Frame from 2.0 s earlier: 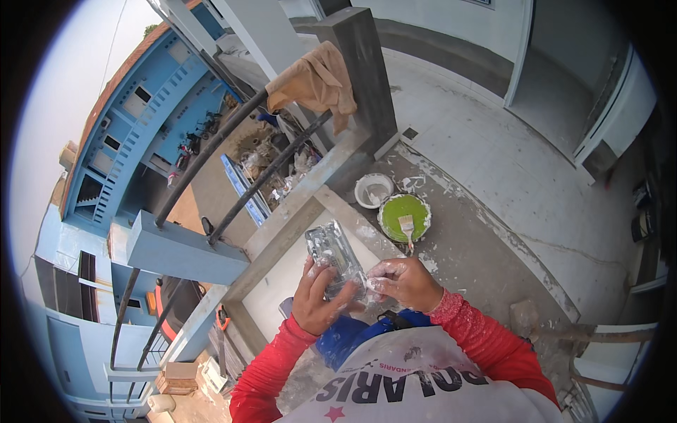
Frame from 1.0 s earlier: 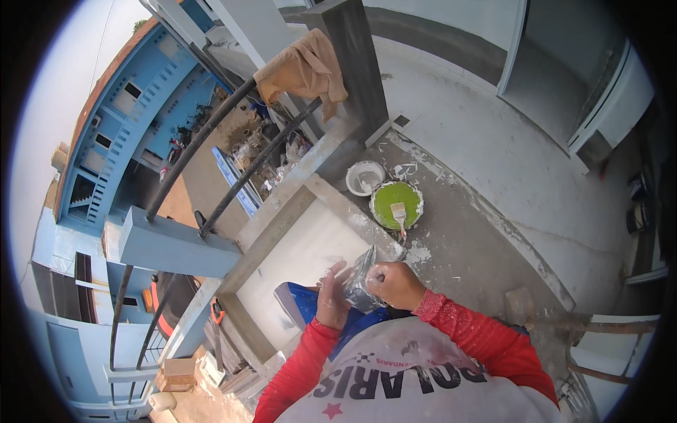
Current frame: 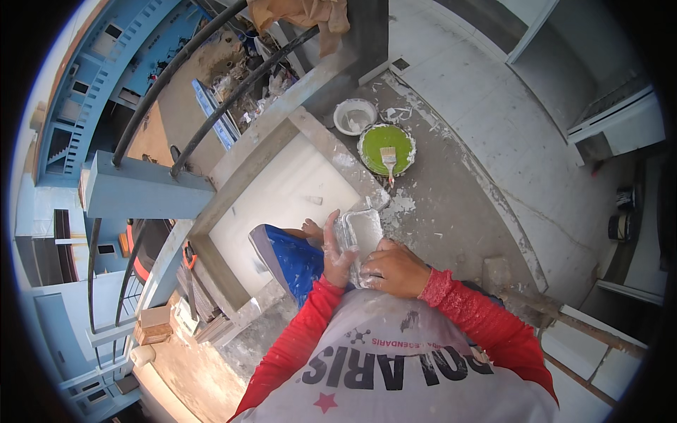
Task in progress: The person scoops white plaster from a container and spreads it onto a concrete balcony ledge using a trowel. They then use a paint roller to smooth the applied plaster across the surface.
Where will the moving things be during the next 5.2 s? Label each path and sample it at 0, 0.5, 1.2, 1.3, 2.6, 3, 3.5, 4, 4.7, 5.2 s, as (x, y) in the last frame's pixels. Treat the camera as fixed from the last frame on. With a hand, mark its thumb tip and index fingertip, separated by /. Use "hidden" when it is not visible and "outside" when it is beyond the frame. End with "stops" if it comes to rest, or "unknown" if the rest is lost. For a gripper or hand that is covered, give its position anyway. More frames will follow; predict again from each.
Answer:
small black rectangular plaster-coated tray: (361, 243) (365, 255) (362, 244) (362, 246) (353, 254) (360, 250) (360, 249) (356, 252) (351, 256) (352, 259)
left hand: (356, 249)/(336, 209) (358, 265)/(334, 228) (357, 257)/(337, 216) (359, 261)/(336, 218) (352, 270)/(323, 229) (359, 269)/(339, 225) (359, 266)/(337, 226) (349, 265)/(334, 228) (345, 269)/(330, 231) (344, 269)/(336, 234)
right hand: (370, 282)/(366, 272) (371, 254)/(376, 252) (364, 273)/(364, 267) (364, 274)/(363, 269) (362, 276)/(367, 273) (359, 256)/(367, 249) (357, 250)/(363, 246) (351, 251)/(357, 245) (348, 247)/(353, 245) (349, 253)/(355, 249)

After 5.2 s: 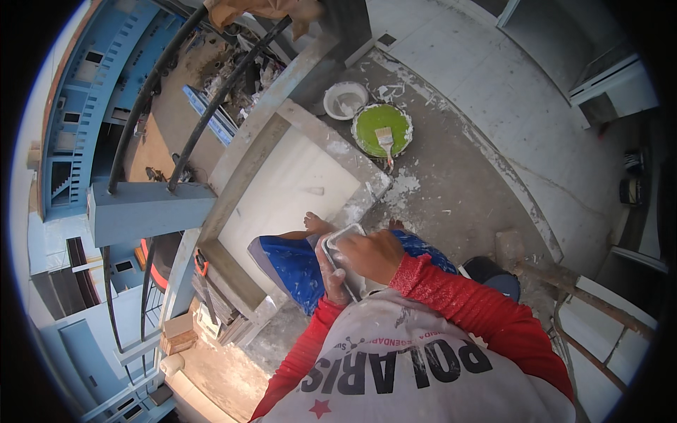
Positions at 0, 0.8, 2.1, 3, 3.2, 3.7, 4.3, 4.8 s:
small black rectangular plaster-coated tray: (348, 259) (357, 266) (350, 265) (346, 264) (345, 262) (342, 263) (329, 263) (375, 241)
large sheet of dried white plaster: hidden hidden hidden hidden hidden (336, 257) (327, 264) (370, 237)
left hand: (340, 272)/(331, 234) (349, 278)/(335, 243) (352, 282)/(339, 240) (355, 270)/(328, 235) (354, 266)/(327, 239) (336, 270)/(321, 240) (300, 269)/(302, 244) (376, 270)/(343, 228)
right hand: (344, 254)/(350, 249) (351, 262)/(355, 257) (345, 262)/(348, 260) (342, 258)/(339, 251) (338, 258)/(345, 254) (349, 265)/(357, 257) (376, 251)/(375, 218) (390, 269)/(400, 214)

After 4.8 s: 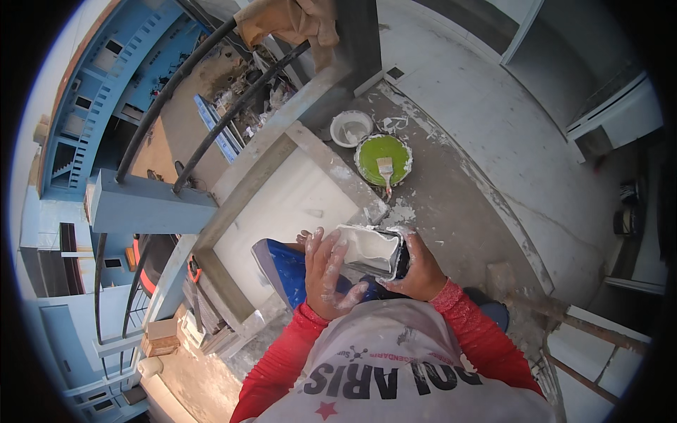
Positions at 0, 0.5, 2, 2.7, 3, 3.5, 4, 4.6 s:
small black rectangular plaster-coated tray: (369, 253) (375, 277) (394, 284) (469, 236) (465, 240) (426, 259) (396, 275) (393, 281)
large sheet of dried white plaster: (365, 249) (361, 268) (278, 283) (388, 248) (401, 242) (410, 214) stops
left hand: (369, 279)/(342, 237) (388, 279)/(392, 260) (269, 292)/(262, 280) (376, 244)/(376, 243) (386, 239)/(385, 233) (402, 237)/(411, 225) (378, 267)/(381, 262) (378, 281)/(383, 272)
right hand: (381, 281)/(394, 231) (389, 302)/(393, 251) (413, 308)/(414, 266) (469, 263)/(501, 236) (465, 269)/(497, 242) (428, 284)/(452, 245) (401, 292)/(425, 259) (398, 300)/(419, 263)

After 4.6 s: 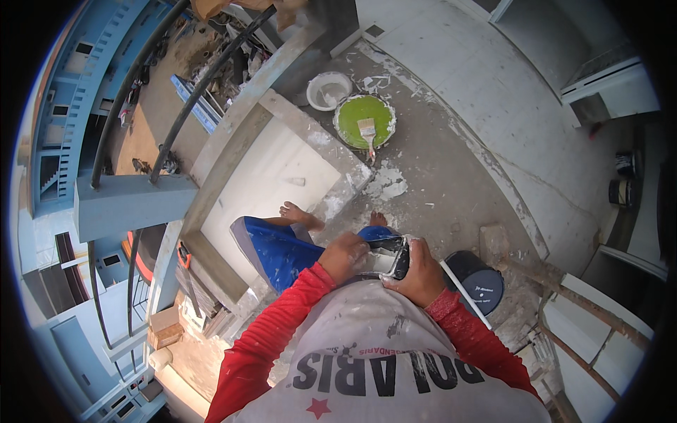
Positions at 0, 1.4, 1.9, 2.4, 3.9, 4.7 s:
small black rectangular plaster-coated tray: (379, 258) (401, 255) (383, 253) (399, 235) (405, 273) (393, 272)
left hand: (364, 258)/(368, 248) (385, 235)/(387, 228) (377, 246)/(378, 244) (380, 223)/(379, 220) (396, 234)/(396, 228) (388, 248)/(385, 236)
right hand: (385, 280)/(407, 239) (398, 279)/(426, 248) (382, 275)/(402, 238) (402, 258)/(423, 230) (427, 246)/(420, 226) (410, 250)/(410, 229)

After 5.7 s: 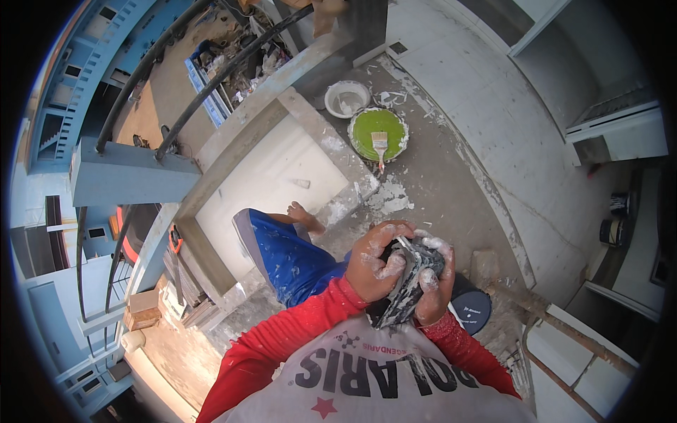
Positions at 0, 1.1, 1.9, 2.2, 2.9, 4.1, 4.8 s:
small black rectangular plaster-coated tray: (405, 281) (413, 272) (409, 263) (401, 259) (469, 215) (471, 229) (436, 234)
small strip of dried white plaster: hidden hidden hidden (398, 220) (418, 244) hidden hidden
left hand: (401, 253)/(410, 234) (403, 242)/(395, 239) (405, 250)/(408, 230) (398, 246)/(401, 233) (384, 266)/(386, 256) (451, 238)/(454, 221) (429, 221)/(435, 180)
right hand: (424, 273)/(425, 242) (431, 266)/(437, 236) (429, 258)/(438, 227) (417, 252)/(425, 220) (503, 199)/(482, 183) (477, 267)/(502, 209) (413, 275)/(455, 225)

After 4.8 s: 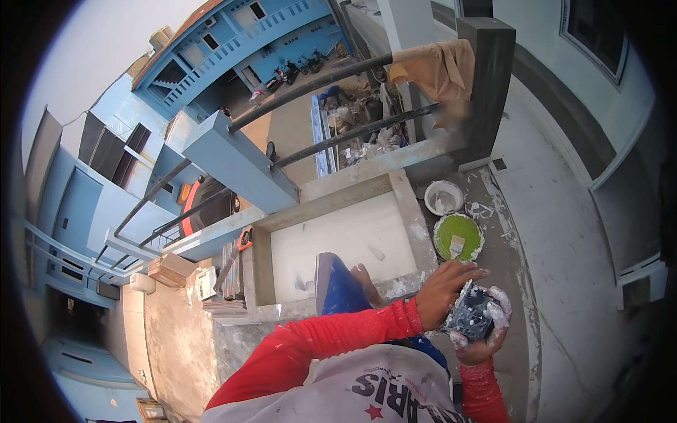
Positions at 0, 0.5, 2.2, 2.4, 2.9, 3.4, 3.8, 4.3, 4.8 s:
small black rectangular plaster-coated tray: (473, 312) (445, 296) (321, 328) (331, 323) (332, 325) (334, 334) (341, 337) (339, 330) (326, 308)
clear plastic bag: (402, 286) hidden (367, 307) (372, 312) (383, 307) (379, 304) (386, 305) (391, 316) (369, 312)
left hand: (471, 304)/(486, 275) (445, 293)/(454, 263) (311, 312)/(317, 303) (317, 306)/(320, 297) (311, 288)/(333, 293) (322, 295)/(339, 300) (332, 299)/(348, 303) (326, 287)/(346, 299) (299, 281)/(321, 283)
right hand: (446, 334)/(488, 307) (424, 321)/(458, 290) (321, 320)/(320, 314) (331, 334)/(329, 327) (340, 325)/(338, 314) (330, 320)/(331, 316) (337, 321)/(338, 317) (356, 345)/(357, 339) (357, 328)/(362, 315)

